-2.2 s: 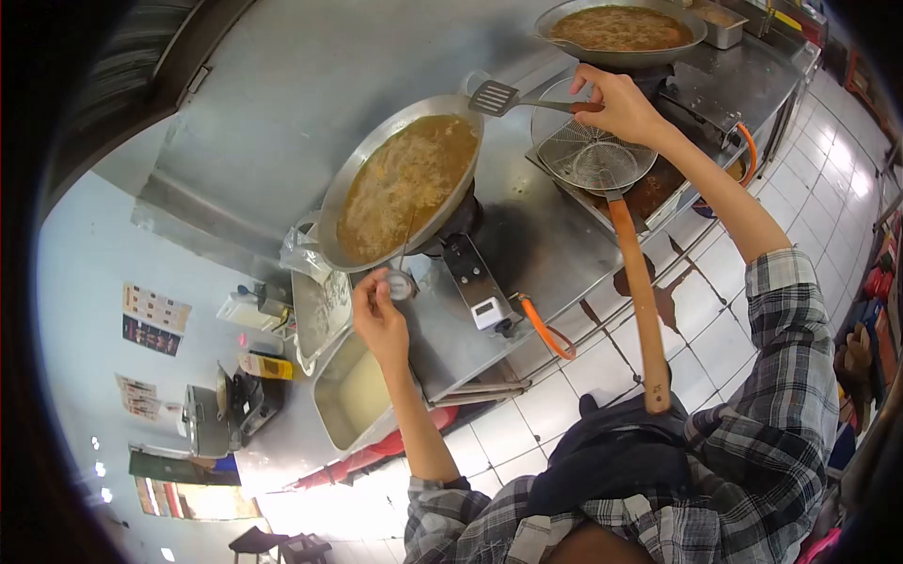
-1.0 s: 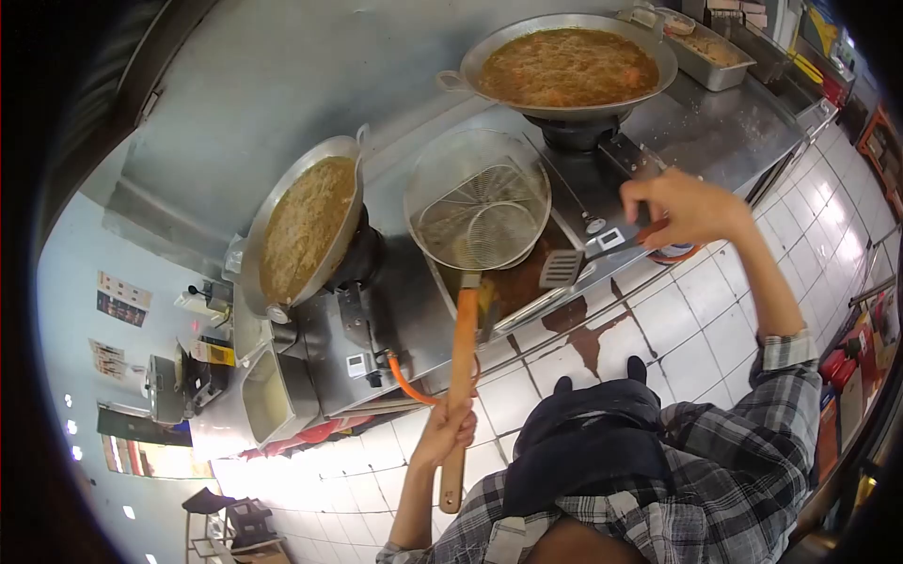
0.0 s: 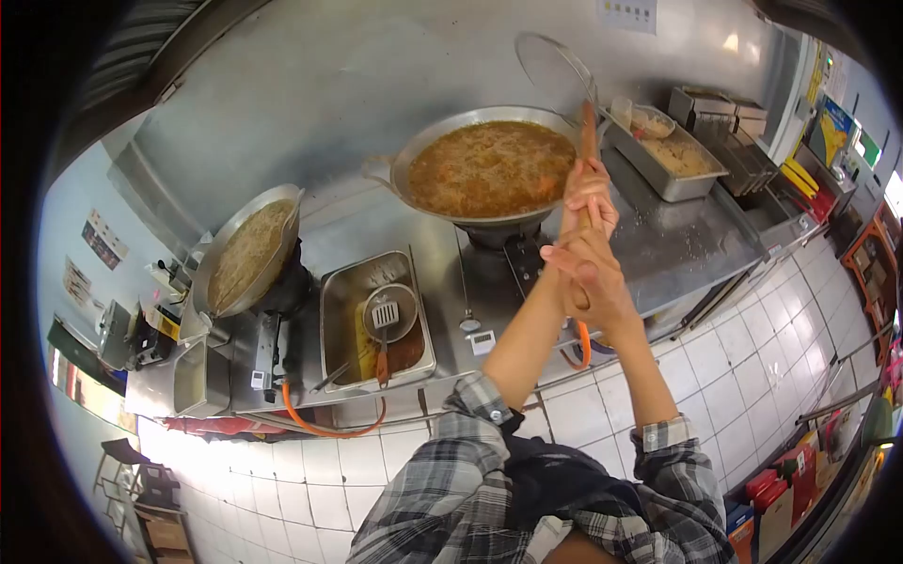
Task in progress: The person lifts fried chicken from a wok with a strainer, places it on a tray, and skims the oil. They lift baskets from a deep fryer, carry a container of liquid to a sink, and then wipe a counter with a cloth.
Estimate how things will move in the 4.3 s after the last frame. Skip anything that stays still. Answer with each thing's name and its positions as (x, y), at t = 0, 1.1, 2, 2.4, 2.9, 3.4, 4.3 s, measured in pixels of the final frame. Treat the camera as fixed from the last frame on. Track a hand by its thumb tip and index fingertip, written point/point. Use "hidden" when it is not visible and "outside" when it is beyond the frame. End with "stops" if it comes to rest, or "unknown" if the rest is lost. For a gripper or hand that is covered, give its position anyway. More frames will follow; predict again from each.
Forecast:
large wire strainer with wooden handle: (588, 120) (531, 172) (547, 131) (556, 133) (539, 147) (526, 160) (525, 161)
left hand: (576, 157)/(584, 153) (546, 159)/(571, 158) (558, 162)/(579, 150) (526, 330)/(551, 338) (499, 390)/(505, 395) (481, 432)/(478, 439) (482, 411)/(477, 411)
right hand: (557, 278)/(553, 249) (584, 138)/(590, 87) outside (632, 6)/(652, 2) (630, 82)/(639, 60) (602, 159)/(613, 127) (602, 143)/(602, 124)

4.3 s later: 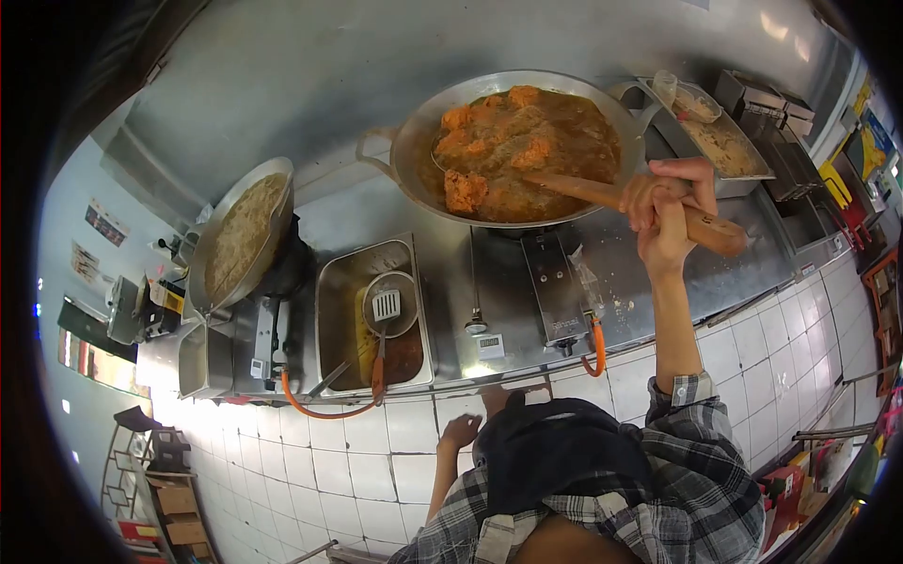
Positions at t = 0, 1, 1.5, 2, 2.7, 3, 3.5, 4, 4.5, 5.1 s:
large wire strainer with wooden handle: (550, 182) (558, 189) (546, 182) (553, 189) (544, 185) (542, 186) (550, 190) (561, 188) (569, 209) (464, 312)
large batch of fried chicken: (497, 145) (528, 133) (521, 118) (529, 121) (519, 101) (517, 106) (515, 119) (516, 129) (516, 149) (372, 263)
left hand: (481, 417)/(477, 415) (574, 182)/(592, 171) (570, 193)/(573, 182) (574, 208)/(572, 205) (569, 212)/(567, 208) (568, 212)/(566, 209) (584, 202)/(579, 217) (611, 194)/(607, 199) (612, 200)/(611, 217) (540, 307)/(538, 317)
right hand: (661, 184)/(665, 158) (661, 290)/(675, 303) (608, 343)/(605, 346) (604, 383)/(591, 390) (584, 437)/(570, 455) (588, 441)/(573, 457) (605, 445)/(595, 449) (670, 457)/(662, 435) (681, 451)/(682, 439) outside

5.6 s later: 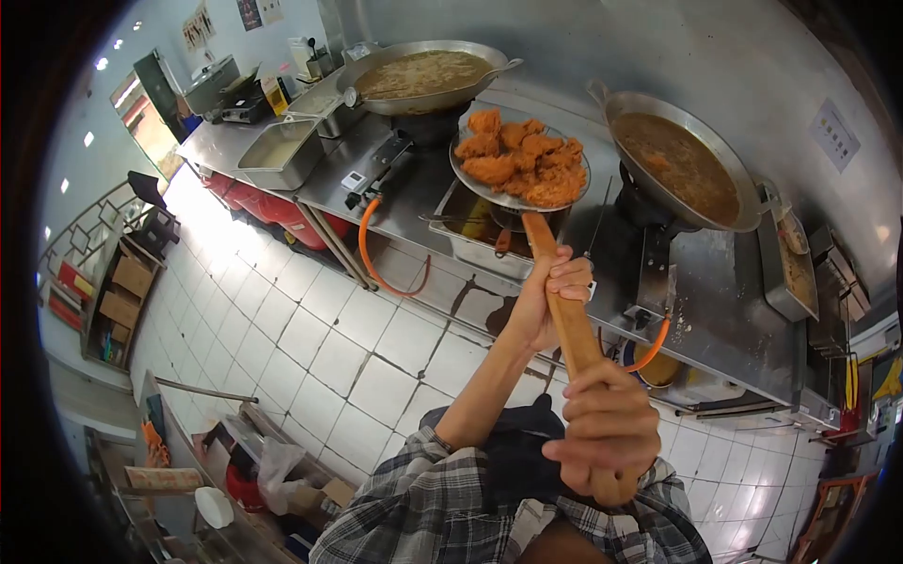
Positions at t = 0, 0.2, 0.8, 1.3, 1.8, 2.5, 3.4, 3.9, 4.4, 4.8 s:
large wire strainer with wooden handle: (536, 226) (516, 246) (517, 242) (517, 250) (521, 247) (519, 248) (510, 236) (502, 242) (496, 243) (501, 237)
small round mesh skimmer: (508, 211) (501, 215) (480, 224) (473, 221) (484, 221) (472, 226) (466, 211) (478, 216) (463, 198) (514, 120)
large batch of fried chicken: (522, 159) (506, 180) (513, 171) (510, 189) (529, 184) (528, 179) (541, 168) (531, 167) (531, 173) (541, 181)
left hand: (561, 246)/(561, 246) (530, 262)/(537, 265) (433, 208)/(440, 204) (450, 132)/(453, 130) (495, 151)/(496, 145) (524, 345)/(523, 315) (484, 327)/(491, 304) (470, 327)/(480, 310) (460, 328)/(474, 309) (446, 321)/(466, 321)
right hand: (559, 445)/(554, 441) (522, 419)/(508, 422) (520, 391)/(504, 390) (507, 418)/(508, 358) (502, 190)/(514, 164) (530, 123)/(519, 133) (559, 107)/(547, 113) (588, 174)/(585, 180) (553, 285)/(552, 262) (636, 207)/(621, 199)

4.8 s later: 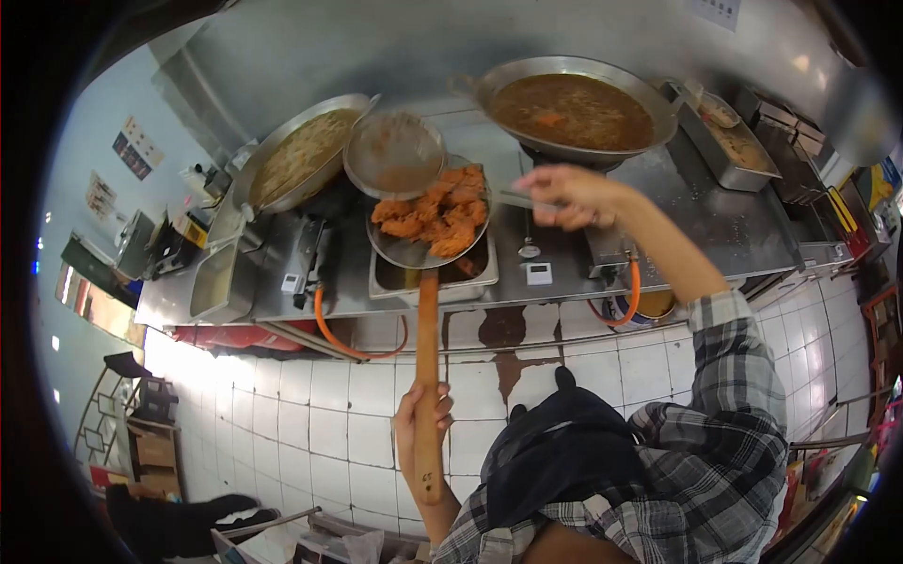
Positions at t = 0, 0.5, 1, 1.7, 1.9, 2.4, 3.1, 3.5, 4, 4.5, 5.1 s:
small round mesh skimmer: (395, 157) (624, 82) (599, 131) (582, 121) (587, 119) (577, 127) (572, 112) (566, 97) (459, 134) (410, 167) (400, 134)
large batch of fried chicken: (435, 211) (447, 191) (447, 191) (446, 189) (445, 190) (446, 190) (449, 190) (450, 192) (437, 200) stops
small scoop of fried chicken: hidden hidden hidden (578, 126) (584, 126) (575, 130) (562, 111) (557, 97) (452, 141) (413, 184) (419, 174)
left hand: (416, 382)/(434, 372) (398, 393)/(428, 367) (399, 389)/(407, 351) (400, 378)/(412, 343) (400, 379)/(419, 347) (400, 374)/(418, 341) (400, 370)/(412, 334) (399, 365)/(411, 328) (393, 364)/(403, 325) (384, 354)/(396, 317) (393, 367)/(404, 329)
right hand: (536, 187)/(520, 185) (678, 86)/(674, 81) (663, 109)/(652, 114) (668, 129)/(657, 130) (676, 149)/(666, 145) (672, 135)/(660, 136) (657, 111)/(646, 117) (651, 98)/(637, 98) (564, 122)/(542, 117) (521, 181)/(497, 174) (518, 149)/(495, 140)

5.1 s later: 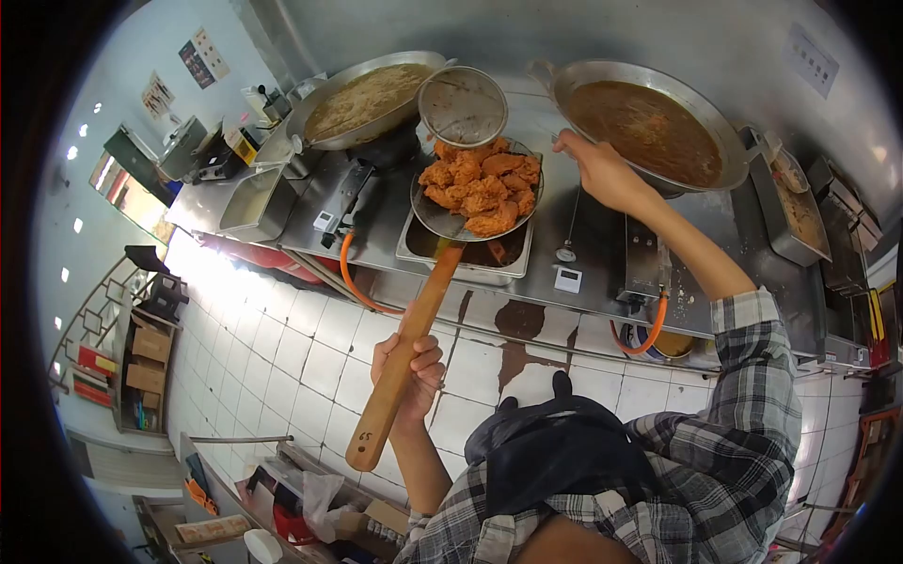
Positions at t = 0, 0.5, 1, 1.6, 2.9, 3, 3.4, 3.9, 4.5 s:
large wire strainer with wooden handle: (450, 252) (461, 246) (462, 243) (462, 242) (468, 245) stops
small round mesh skimmer: (463, 107) (638, 62) (670, 121) (624, 125) (652, 138) (648, 135) (571, 103) (502, 124) (518, 109)
large batch of fried chicken: (481, 186) (505, 171) (506, 169) (502, 167) (510, 169) (517, 165) (507, 167) (492, 175) (484, 179)
small scoop of fried chicken: hidden hidden hidden (612, 125) (637, 139) (635, 136) (557, 108) (462, 140) (430, 194)
left hand: (395, 333)/(417, 299) (393, 345)/(420, 339) (392, 343)/(424, 327) (393, 338)/(425, 315) (410, 338)/(429, 313) (418, 334)/(439, 316) (426, 330)/(450, 308) (439, 317)/(452, 287) (445, 312)/(455, 283)
right hand: (579, 153)/(558, 138) (709, 111)/(699, 104) (726, 148)/(710, 141) (700, 154)/(678, 143) (727, 199)/(710, 183) (724, 189)/(709, 174) (675, 146)/(653, 134) (568, 193)/(553, 173) (596, 180)/(579, 173)

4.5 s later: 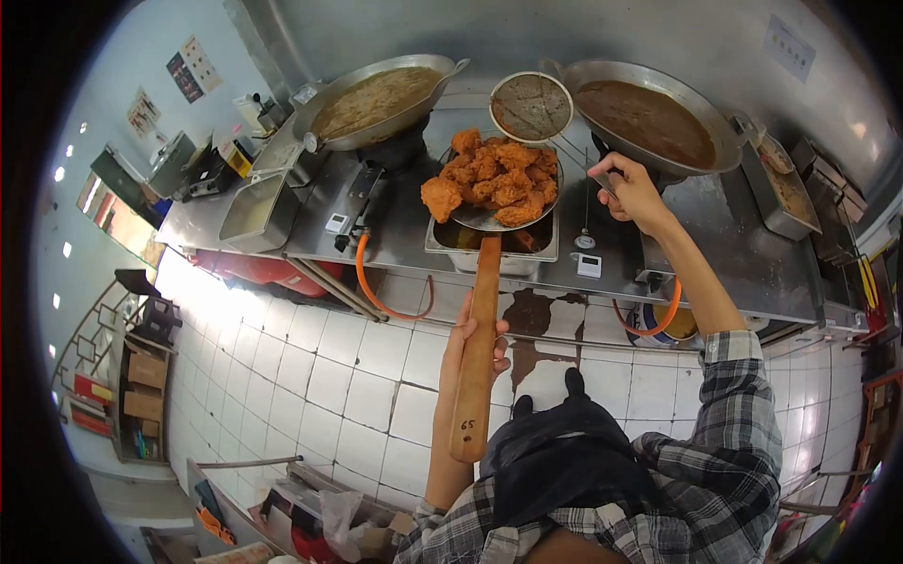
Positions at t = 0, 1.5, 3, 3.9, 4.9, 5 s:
small round mesh skimmer: (531, 107) (506, 116) (604, 66) (817, 159) (870, 205) (871, 205)
large batch of fried chicken: (501, 179) (505, 175) (519, 170) stops
left hand: (472, 316)/(477, 286) (462, 336)/(483, 315) (506, 336)/(521, 324) (790, 166)/(789, 174) (873, 235)/(870, 235) (875, 236)/(871, 236)
right hand: (610, 176)/(594, 170) (581, 222)/(566, 188) (664, 164)/(662, 142) (834, 213)/(829, 194) (862, 288)/(865, 283) (854, 292)/(858, 285)

